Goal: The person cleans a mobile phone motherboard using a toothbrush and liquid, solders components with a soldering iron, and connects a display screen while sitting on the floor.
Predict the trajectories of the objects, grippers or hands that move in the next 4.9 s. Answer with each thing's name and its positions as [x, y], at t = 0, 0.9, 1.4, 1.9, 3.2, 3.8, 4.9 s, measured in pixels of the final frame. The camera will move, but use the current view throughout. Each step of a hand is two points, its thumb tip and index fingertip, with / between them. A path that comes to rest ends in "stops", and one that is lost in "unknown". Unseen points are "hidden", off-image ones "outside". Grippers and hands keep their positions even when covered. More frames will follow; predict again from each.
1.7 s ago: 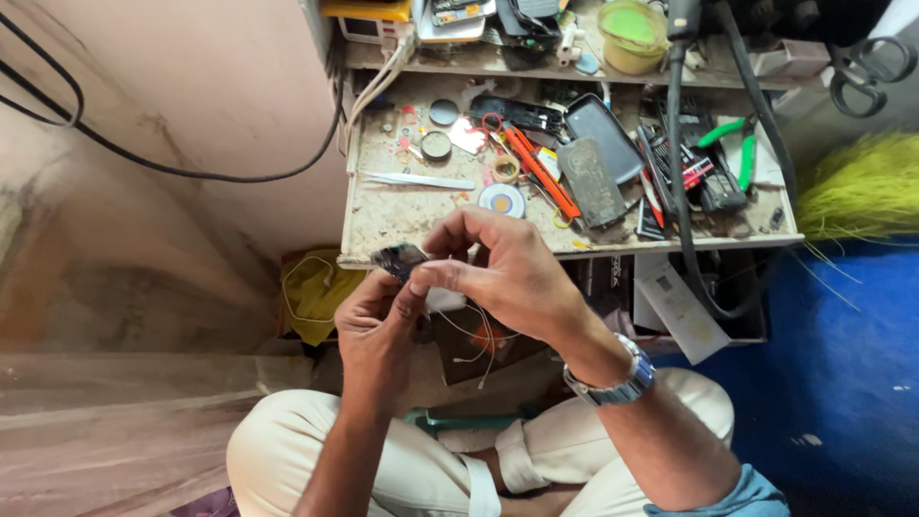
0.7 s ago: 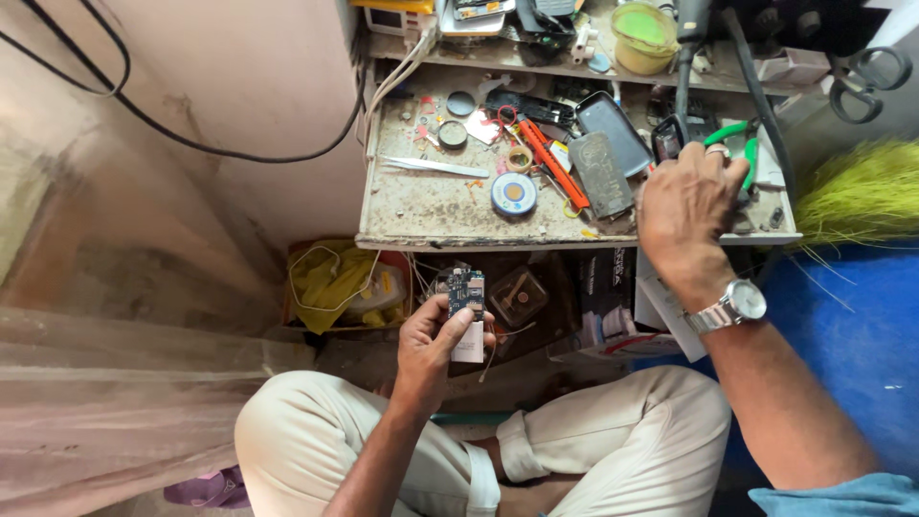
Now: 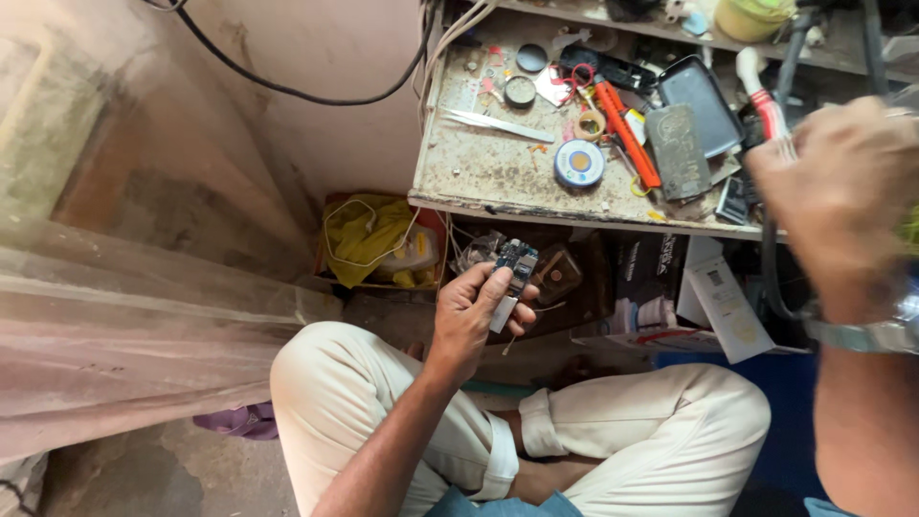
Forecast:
blue phone motherboard with screen: [510, 281] [510, 286] [512, 296] [507, 290] [480, 284] [448, 268] [113, 87]
red and white toothbrush: [765, 109] [617, 272] [575, 272] [614, 234] [720, 200] stops
left hand: [503, 273]/[519, 280] [505, 276]/[525, 279] [505, 278]/[523, 280] [499, 281]/[516, 279] [471, 274]/[485, 270] [450, 261]/[465, 255] [145, 59]/[150, 42]
right hand: [769, 153]/[814, 156] [642, 295]/[633, 267] [591, 285]/[584, 259] [630, 257]/[627, 232] [589, 311]/[586, 300] [643, 183]/[648, 170] outside

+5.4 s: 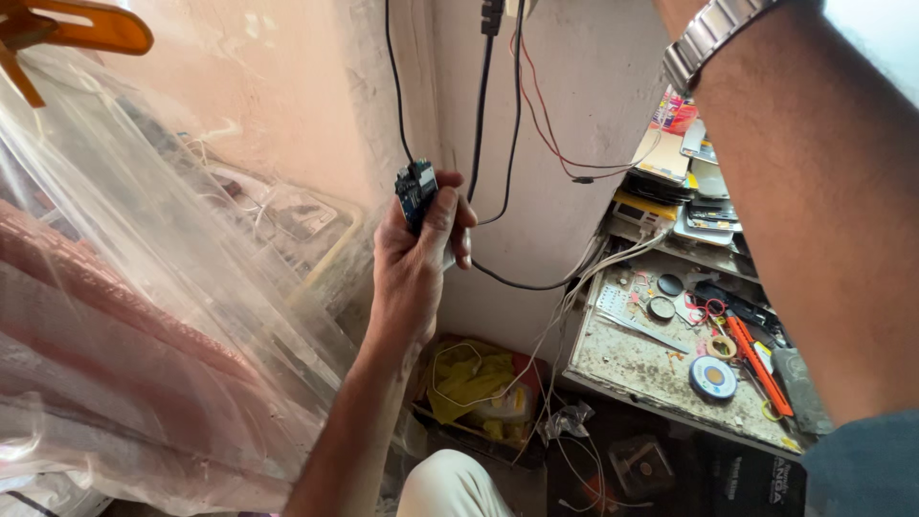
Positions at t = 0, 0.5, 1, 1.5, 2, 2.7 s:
blue phone motherboard with screen: [422, 204] [339, 288] [450, 408] [464, 407] [449, 391] [581, 490]
white charging cable: hidden hidden hidden [527, 339] [516, 355] [541, 383]
left hand: [446, 194]/[459, 182] [366, 282]/[375, 264] [471, 402]/[478, 392] [481, 406]/[487, 396] [459, 378]/[469, 372] [558, 506]/[586, 476]
right hand: [530, 26]/[549, 29] [493, 190]/[512, 193] [467, 412]/[469, 417] [502, 385]/[498, 372] [518, 375]/[508, 352] [540, 362]/[498, 371]

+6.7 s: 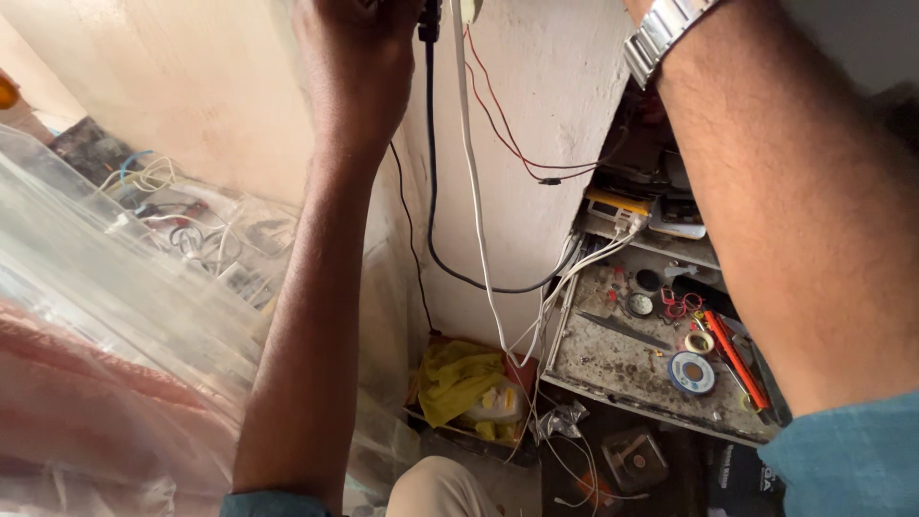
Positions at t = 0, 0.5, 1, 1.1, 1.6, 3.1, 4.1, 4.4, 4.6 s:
blue phone motherboard with screen: hidden hidden [339, 208] [362, 294] [500, 454] [529, 455] [599, 485] [608, 494] [612, 497]
white charging cable: [491, 299] [510, 351] stops
white and yellow phone battery: [728, 343] [728, 343] [728, 343] [728, 343] [728, 343] [804, 388] [617, 514] outside outside

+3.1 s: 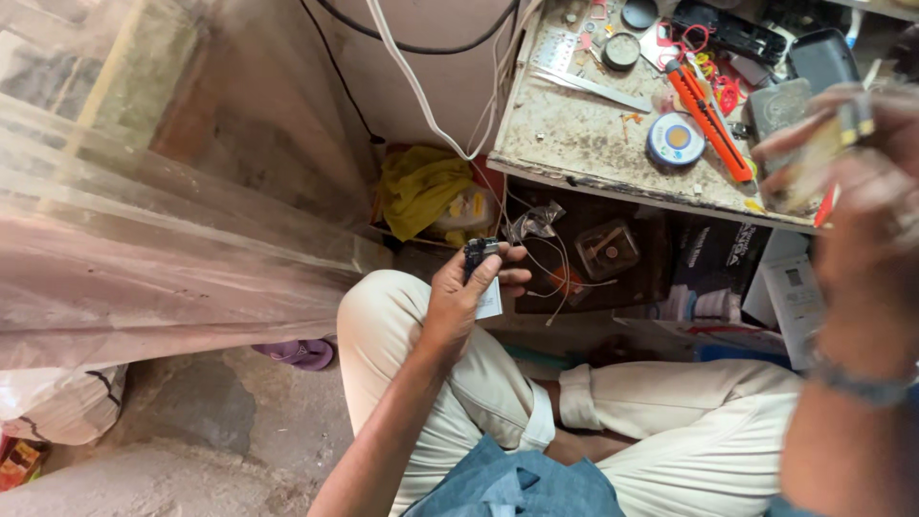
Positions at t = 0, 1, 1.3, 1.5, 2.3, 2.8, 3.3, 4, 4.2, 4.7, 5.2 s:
blue phone motherboard with screen: [482, 273] [547, 290] [553, 296] [556, 299] [549, 298] [547, 294] [550, 298] [463, 276] [447, 262] [451, 252] [456, 258]
white and yellow phone battery: [833, 141] [562, 317] [566, 321] [566, 321] hidden hidden hidden [474, 296] [459, 283] [460, 269] [465, 271]
left hand: [491, 257]/[505, 243] [531, 303]/[550, 256] [535, 315]/[559, 261] [543, 324]/[565, 264] [548, 319]/[556, 286] [543, 311]/[538, 275] [553, 319]/[550, 300] [469, 284]/[468, 272] [452, 268]/[450, 255] [458, 257]/[455, 250] [462, 262]/[459, 254]
right hand: [815, 177]/[794, 147] [545, 317]/[576, 289] [545, 326]/[576, 300] [547, 329]/[578, 302] [550, 354]/[550, 298] [546, 340]/[547, 297] [545, 340]/[551, 304] [566, 271]/[577, 252] [535, 257]/[535, 256] [513, 297]/[519, 294] [488, 266]/[498, 253]

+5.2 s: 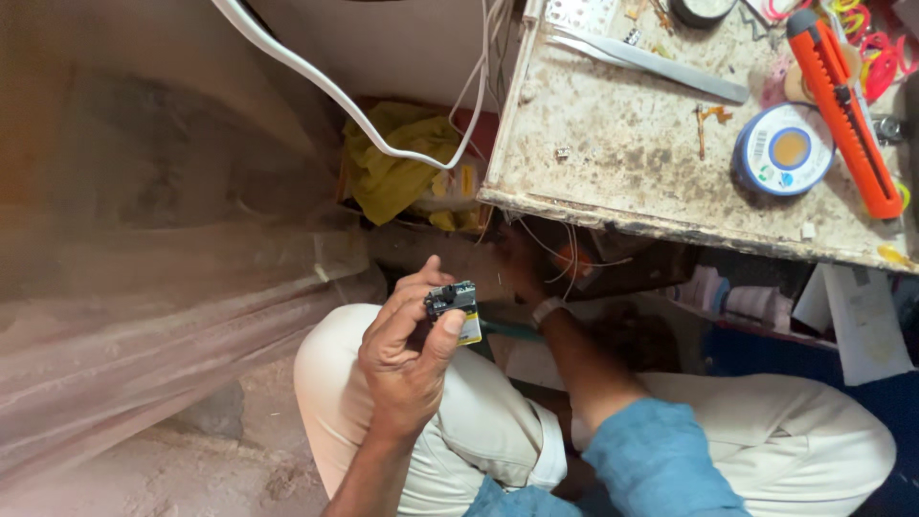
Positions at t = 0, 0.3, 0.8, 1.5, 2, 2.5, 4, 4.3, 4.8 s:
blue phone motherboard with screen: [454, 306] [452, 307] [533, 320] [485, 283] [480, 288] [496, 293] [524, 321] [531, 332] [585, 392]
white charging cable: [444, 167] [444, 167] [444, 167] [444, 167] [444, 167] [444, 167] [498, 196] [503, 214] [543, 256]
white and yellow phone battery: [467, 326] [465, 328] [531, 346] [482, 308] [482, 315] [498, 322] [520, 347] [527, 358] [573, 419]
left hand: [462, 313]/[458, 298] [461, 314]/[457, 299] [532, 329]/[543, 318] [489, 285]/[489, 275] [485, 296]/[480, 286] [500, 301]/[499, 286] [526, 333]/[526, 318] [532, 346]/[533, 329] [581, 409]/[582, 392]
right hand: [493, 243]/[503, 226] [483, 240]/[482, 239] [556, 349]/[534, 336] [615, 280]/[622, 273] [564, 279]/[573, 276] [555, 299]/[555, 296] [533, 285]/[538, 280] [565, 251]/[565, 243] [653, 369]/[649, 349]

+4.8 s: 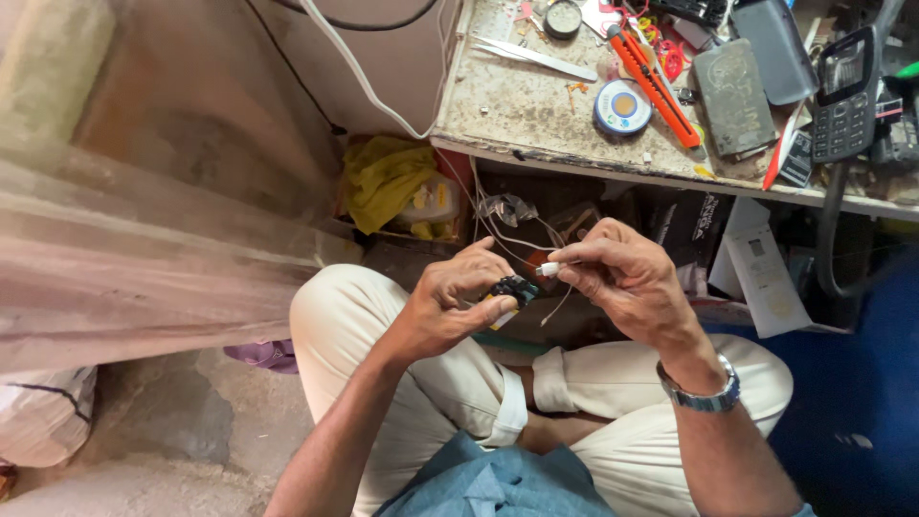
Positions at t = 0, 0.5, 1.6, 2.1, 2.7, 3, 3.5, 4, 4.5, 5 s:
blue phone motherboard with screen: [513, 294] [517, 308] [519, 331] [526, 333] [529, 310] [529, 293] [532, 295] [633, 336] [631, 401] [626, 462]
white charging cable: [478, 194] [475, 204] [471, 205] [470, 215] [447, 188] [447, 185] [442, 187] [458, 231] [521, 254] [540, 300]
white and yellow phone battery: [504, 316] [504, 332] [507, 354] [510, 357] [517, 338] [521, 323] [529, 320] hidden hidden hidden
left hand: [509, 306]/[511, 297] [516, 324]/[512, 313] [519, 341]/[516, 331] [524, 344]/[522, 338] [525, 322]/[531, 309] [529, 304]/[532, 290] [535, 309]/[531, 297] [616, 350]/[628, 323] [621, 432]/[643, 404] [614, 483]/[619, 470]
right hand: [559, 272]/[554, 255] [557, 290]/[548, 269] [551, 310]/[545, 295] [557, 308]/[543, 300] [596, 286]/[601, 239] [547, 357]/[571, 301] [568, 343]/[605, 296] [669, 358]/[691, 350] [649, 354]/[660, 348] [643, 355]/[653, 348]

